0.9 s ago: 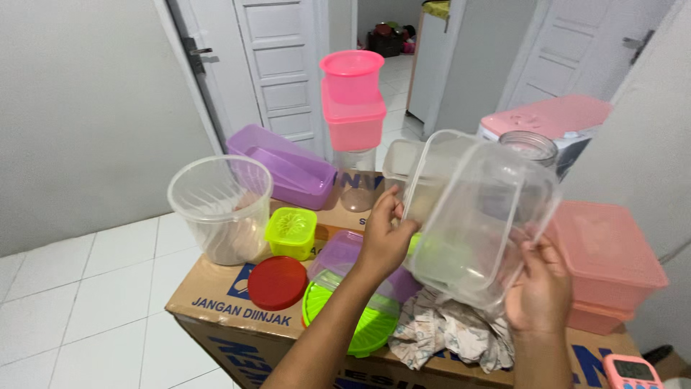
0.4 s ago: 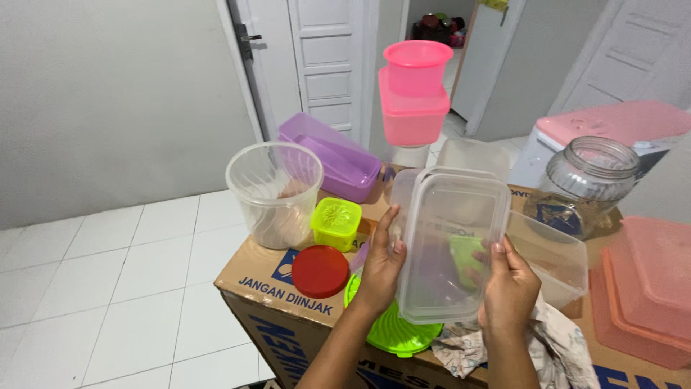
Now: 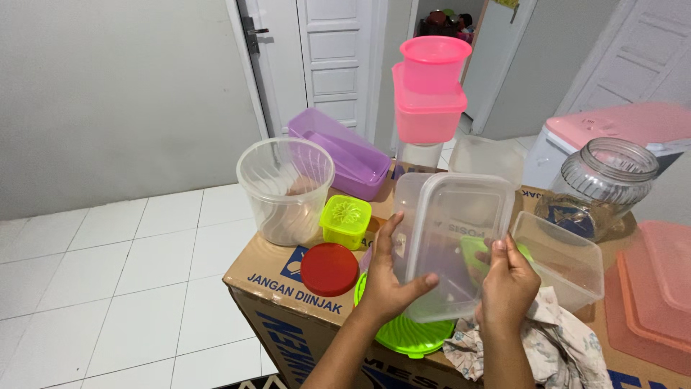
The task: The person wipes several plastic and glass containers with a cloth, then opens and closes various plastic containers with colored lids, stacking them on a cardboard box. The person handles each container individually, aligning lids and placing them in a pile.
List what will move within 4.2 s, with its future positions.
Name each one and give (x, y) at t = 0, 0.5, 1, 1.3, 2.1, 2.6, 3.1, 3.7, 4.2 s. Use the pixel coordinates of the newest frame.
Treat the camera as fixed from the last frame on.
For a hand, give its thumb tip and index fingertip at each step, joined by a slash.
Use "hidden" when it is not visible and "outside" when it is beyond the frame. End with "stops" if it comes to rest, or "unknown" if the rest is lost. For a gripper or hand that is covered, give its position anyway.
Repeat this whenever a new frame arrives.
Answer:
large clear rectangular plastic container: (445, 240) (454, 225) (476, 231) (442, 251) (465, 264) (442, 236) (512, 232) (493, 226) (444, 213)
clear rectangular plastic lid: (459, 246) (456, 220) (481, 223) (447, 254) (463, 278) (443, 246) (523, 225) (501, 218) (445, 204)
left hand: (432, 272)/(397, 213) (416, 241)/(394, 198) (424, 237)/(422, 219) (386, 187)/(406, 183) (445, 225)/(450, 208) (388, 180)/(412, 175) (479, 255)/(454, 199) (466, 274)/(437, 205) (414, 259)/(393, 205)
right hand: (498, 243)/(500, 232) (490, 266)/(487, 245) (501, 277)/(504, 254) (488, 297)/(493, 263) (546, 243)/(514, 210) (478, 282)/(498, 238) (554, 272)/(551, 249) (529, 257)/(523, 245) (497, 270)/(487, 237)

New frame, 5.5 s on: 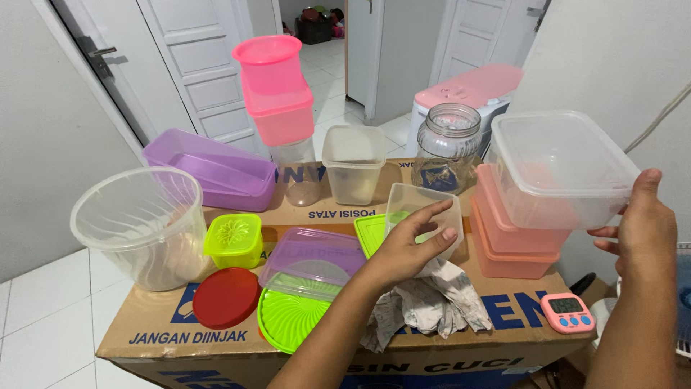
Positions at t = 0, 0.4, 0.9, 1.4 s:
large clear rectangular plastic container: (559, 178) (545, 180) stops
clear rectangular plastic lid: (564, 151) (538, 155) stops
left hand: (454, 234)/(449, 201) (417, 228)/(416, 204) (323, 228)/(323, 213) (320, 240)/(318, 225)
right hand: (650, 175)/(615, 195) (652, 179)/(632, 168) (375, 259)/(375, 251) (360, 256)/(360, 249)

